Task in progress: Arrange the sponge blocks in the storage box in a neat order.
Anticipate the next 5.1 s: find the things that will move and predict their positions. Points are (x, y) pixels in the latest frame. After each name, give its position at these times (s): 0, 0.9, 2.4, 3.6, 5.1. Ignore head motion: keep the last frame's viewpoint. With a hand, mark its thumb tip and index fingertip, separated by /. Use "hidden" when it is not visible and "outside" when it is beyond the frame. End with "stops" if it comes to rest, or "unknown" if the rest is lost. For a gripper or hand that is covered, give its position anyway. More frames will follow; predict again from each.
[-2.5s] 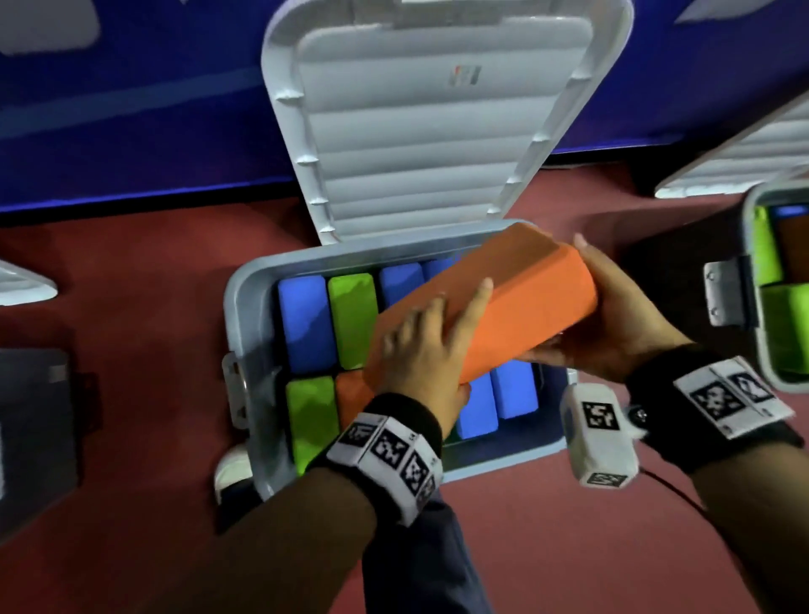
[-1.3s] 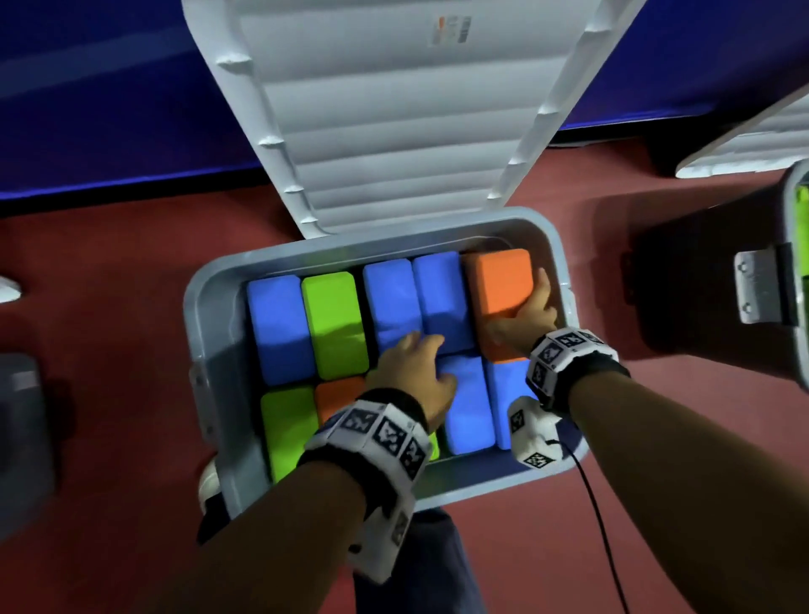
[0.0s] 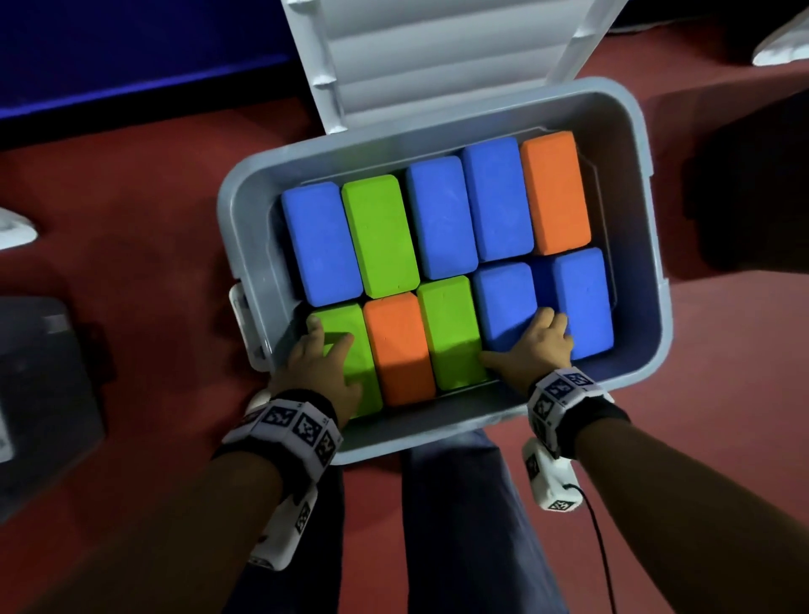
blue sponge block: (583, 300) (569, 291) (590, 304) stops
left hand: (357, 378)/(349, 329) (384, 374)/(329, 320) outside outside outside
right hand: (482, 355)/(537, 324) (533, 345)/(570, 291) outside outside outside

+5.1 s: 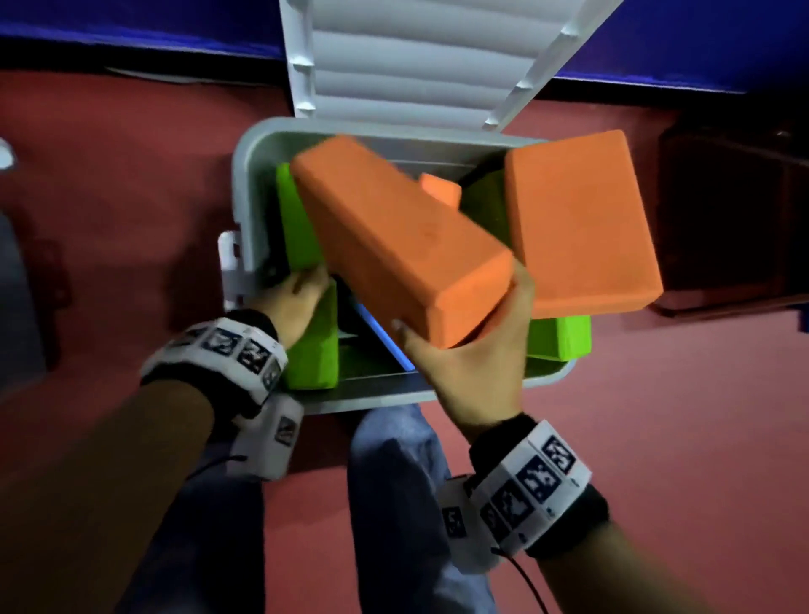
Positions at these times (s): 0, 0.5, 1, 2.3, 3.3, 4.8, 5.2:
orange sponge block: (398, 241) (264, 225) (282, 225) (303, 220) (283, 197) (298, 204) (295, 196)
blue sponge block: (383, 334) (388, 312) (373, 296) (364, 312) stops
green sponge block: (473, 313) (473, 313) (473, 313) (452, 306) (443, 310) (411, 321) (418, 327)
orange sponge block: (440, 191) (440, 191) (440, 191) (440, 191) (440, 191) (440, 191) (407, 197)
left hand: (342, 258)/(326, 267) (276, 306)/(219, 161) (306, 297)/(261, 159) (312, 297)/(272, 168) (297, 283)/(255, 156) (310, 292)/(269, 165) (304, 287)/(264, 159)
right hand: (397, 324)/(485, 256) (380, 340)/(417, 310) (356, 324)/(401, 304) (432, 309)/(494, 313) (426, 316)/(484, 300) (397, 276)/(436, 278) (404, 233)/(446, 208)

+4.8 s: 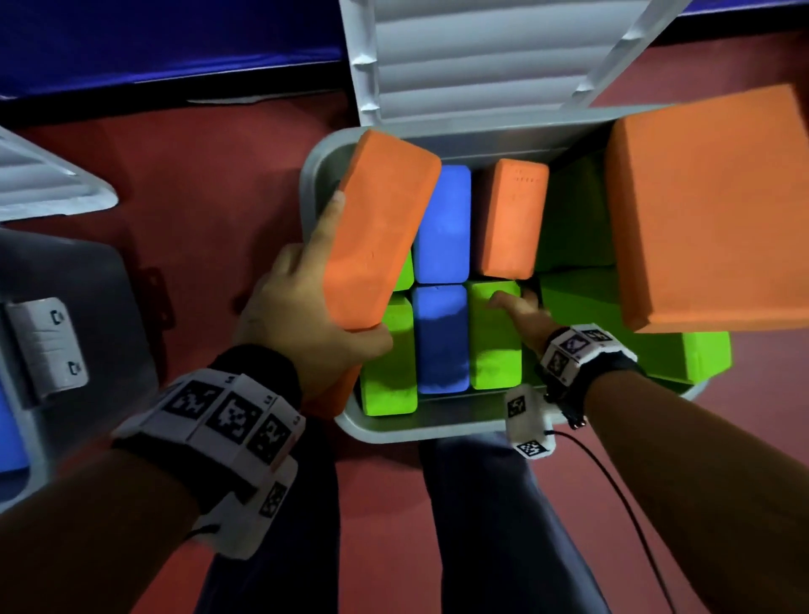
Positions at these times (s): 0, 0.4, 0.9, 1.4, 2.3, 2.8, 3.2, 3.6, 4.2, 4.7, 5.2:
orange sponge block: (374, 253) (371, 247) (391, 256) (563, 210) (523, 218) (521, 207) (518, 213) (518, 209) (515, 207) (777, 206) outside
orange sponge block: (712, 213) (712, 213) (712, 213) (728, 213) (613, 331) (567, 317) (573, 332) stops
green sponge block: (494, 334) (519, 334) stops
orange sponge block: (513, 218) (501, 214) (506, 216) hidden hidden (578, 221) stops
green sponge block: (576, 213) (576, 213) (576, 213) (576, 213) (576, 213) (576, 213) (594, 198) (613, 195) (559, 207) (566, 216) (566, 216)
left hand: (388, 334)/(336, 193) (382, 329)/(330, 188) (401, 344)/(355, 205) (571, 297)/(523, 164) (532, 296)/(488, 176) (531, 286)/(481, 168) (530, 304)/(486, 181) (531, 304)/(484, 183) (532, 293)/(484, 170) (688, 337)/(779, 152) (641, 375)/(694, 273)
right hand: (479, 291)/(522, 284) (483, 238)/(532, 202) (491, 245)/(532, 198) (741, 308)/(684, 316) (568, 373)/(669, 335) (531, 308)/(587, 305) (590, 236)/(654, 189) (602, 223)/(666, 215) (548, 215)/(595, 205) outside/(800, 170) outside

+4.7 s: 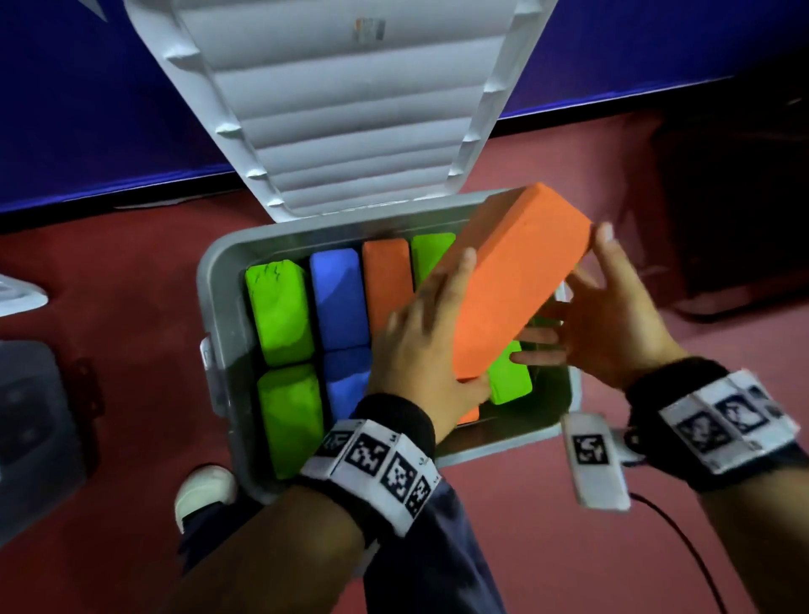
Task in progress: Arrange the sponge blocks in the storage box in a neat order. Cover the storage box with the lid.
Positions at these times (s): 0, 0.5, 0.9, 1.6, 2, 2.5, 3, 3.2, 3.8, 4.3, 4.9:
orange sponge block: (512, 279) (591, 222) (533, 293) (474, 258) (489, 263) (489, 263) (489, 263) (489, 263) (489, 263) hidden hidden
green sponge block: (508, 375) (508, 375) (508, 375) (508, 375) (502, 363) (492, 366) (485, 393) (485, 393) (485, 393) hidden hidden
left hand: (483, 380)/(477, 250) (471, 414)/(487, 328) (442, 424)/(452, 337) (297, 365)/(258, 315) (319, 364)/(264, 321) (314, 343)/(256, 302) (298, 380)/(281, 314) (282, 377)/(267, 313) unknown
right hand: (606, 226)/(525, 252) (594, 281)/(695, 185) (527, 359)/(592, 269) (437, 277)/(494, 233) (503, 323)/(497, 317) (484, 335)/(516, 308) (462, 347)/(493, 286) (419, 361)/(442, 318) unknown

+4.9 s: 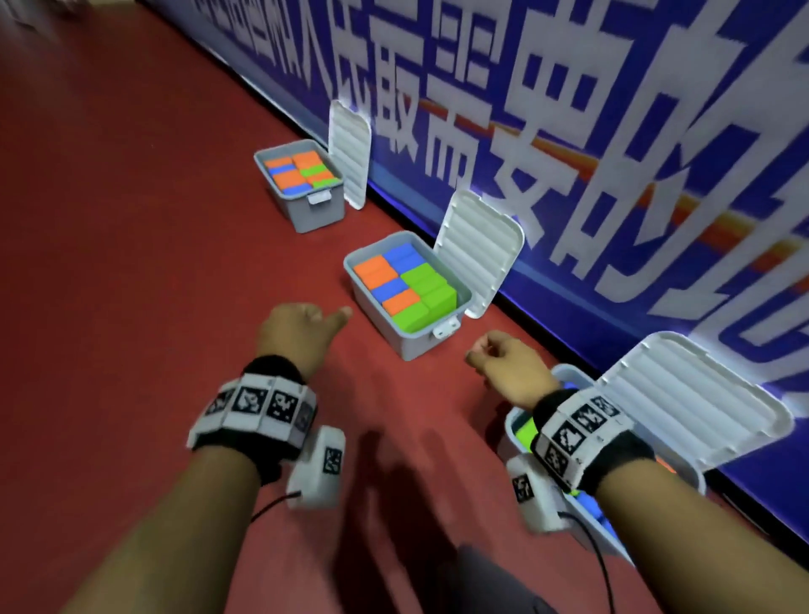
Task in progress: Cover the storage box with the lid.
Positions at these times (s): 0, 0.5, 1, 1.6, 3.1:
left hand: (345, 306)/(312, 334) (269, 136)/(257, 151) (197, 94)/(200, 97) (193, 37)/(192, 34) (259, 127)/(261, 125)
right hand: (465, 353)/(475, 361) (359, 197)/(363, 198) (267, 119)/(272, 120) (254, 67)/(260, 67) (339, 105)/(343, 107)

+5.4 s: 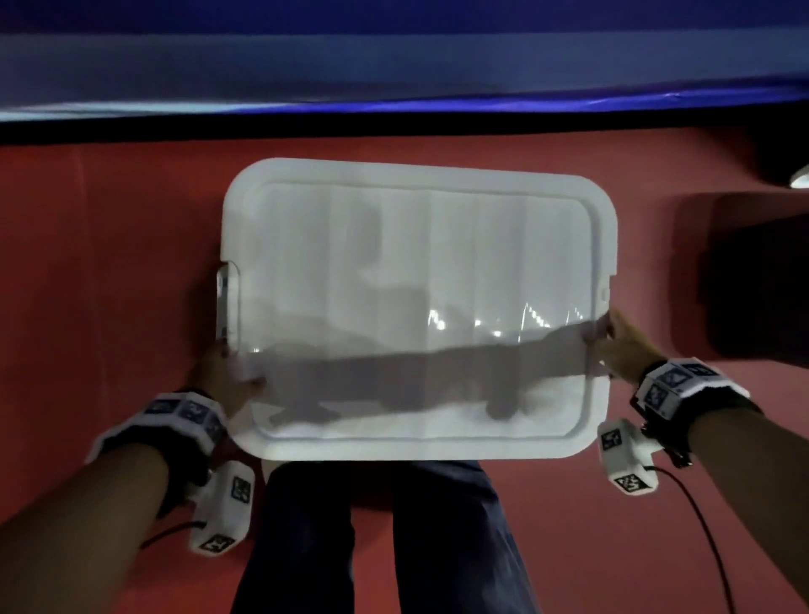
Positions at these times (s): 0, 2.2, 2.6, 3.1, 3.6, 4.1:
white plastic box lid: (417, 310) (398, 332) stops
left hand: (258, 376)/(226, 353) (300, 389)/(265, 353) (407, 519)/(406, 480) unknown
right hand: (587, 345)/(592, 336) (575, 338)/(586, 310) (610, 468)/(600, 435) unknown

